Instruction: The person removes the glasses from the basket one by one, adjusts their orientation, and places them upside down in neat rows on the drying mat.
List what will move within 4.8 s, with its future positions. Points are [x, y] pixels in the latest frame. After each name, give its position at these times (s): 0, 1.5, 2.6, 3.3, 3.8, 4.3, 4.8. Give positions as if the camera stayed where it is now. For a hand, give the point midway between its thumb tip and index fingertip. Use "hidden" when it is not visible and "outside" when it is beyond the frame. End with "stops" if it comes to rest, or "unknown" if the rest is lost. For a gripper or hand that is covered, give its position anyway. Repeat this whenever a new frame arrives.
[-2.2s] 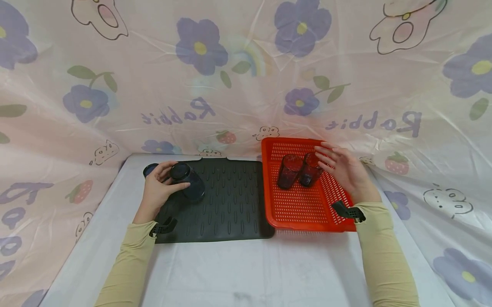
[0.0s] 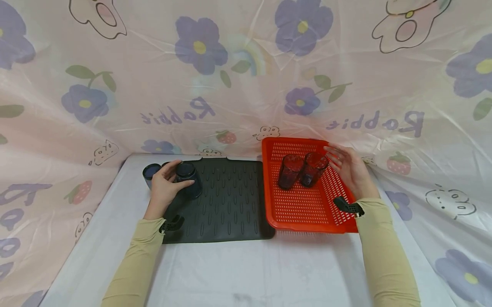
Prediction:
right hand: [338, 144] [331, 145] [326, 150] [320, 158] [318, 161] stops

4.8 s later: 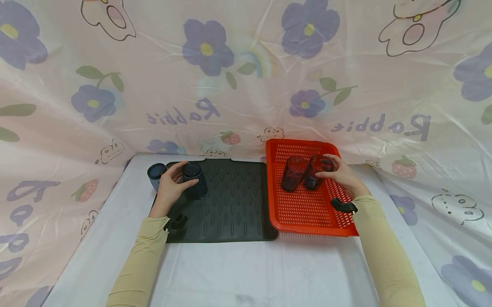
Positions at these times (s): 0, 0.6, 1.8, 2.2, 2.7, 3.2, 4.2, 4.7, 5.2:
dark translucent drinking glass: [317, 172] [320, 174] [324, 171] [324, 167] [318, 165] [307, 165] [284, 167] [275, 168] [266, 170]
right hand: [323, 164] [325, 165] [332, 162] [334, 158] [329, 156] [318, 154] [295, 156] [286, 157] [278, 158]

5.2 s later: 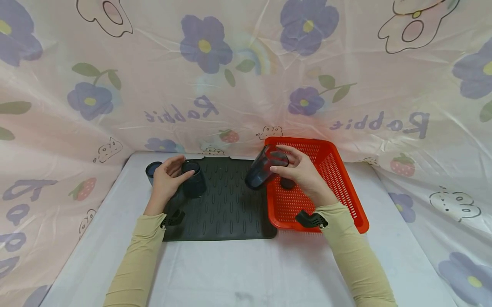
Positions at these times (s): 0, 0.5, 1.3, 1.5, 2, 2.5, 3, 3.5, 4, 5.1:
dark translucent drinking glass: [265, 168] [259, 168] [252, 168] [251, 168] [248, 167] [247, 167] [245, 169] [244, 169] [243, 168] [239, 170]
left hand: [189, 164] [187, 161] [201, 160] [205, 162] [220, 169] [228, 174] [237, 178] [236, 178] [235, 178] [224, 169]
right hand: [277, 156] [271, 158] [269, 156] [268, 156] [267, 156] [266, 156] [263, 158] [263, 158] [263, 159] [258, 169]

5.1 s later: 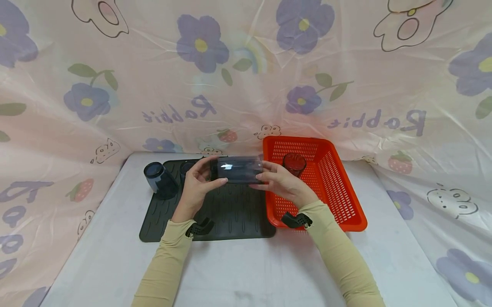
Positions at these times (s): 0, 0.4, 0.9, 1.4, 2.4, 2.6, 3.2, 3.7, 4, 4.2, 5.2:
dark translucent drinking glass: [237, 170] [233, 171] [229, 172] [223, 174] [219, 177] stops
left hand: [222, 169] [220, 169] [217, 169] [214, 170] [213, 172] [213, 172] [213, 173] [216, 173] stops
right hand: [256, 168] [261, 165] [273, 158] [291, 149] [317, 143] [319, 143] [322, 146] [318, 147] [315, 147] [312, 148] [305, 151]

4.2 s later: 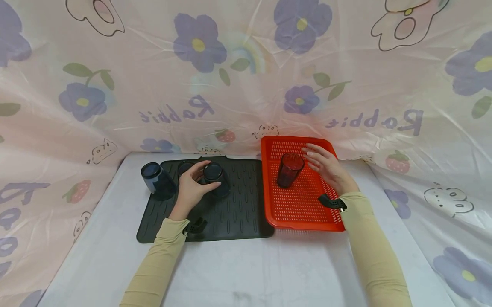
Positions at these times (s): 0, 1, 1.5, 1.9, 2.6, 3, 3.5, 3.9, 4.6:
right hand: [310, 148] [303, 150] [301, 151] [300, 152] [298, 156] [296, 159] [294, 161] stops

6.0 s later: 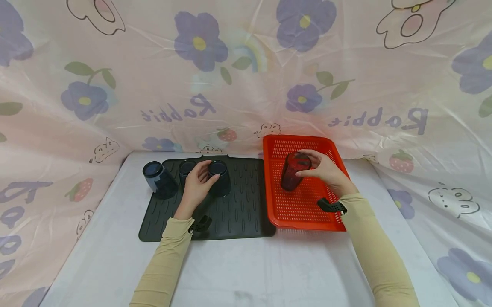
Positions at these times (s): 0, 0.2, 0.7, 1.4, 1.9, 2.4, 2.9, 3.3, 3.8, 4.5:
dark translucent drinking glass: [295, 171] [296, 169] [296, 166] [293, 162] [287, 161] [277, 162] [273, 162] [269, 163] [264, 163] [260, 159]
left hand: [216, 169] [215, 168] [216, 168] [216, 168] [215, 168] [214, 169] [213, 169] [211, 167] [212, 164] [219, 156]
right hand: [300, 162] [301, 160] [303, 157] [301, 152] [293, 151] [284, 151] [282, 152] [279, 152] [277, 152] [278, 148]

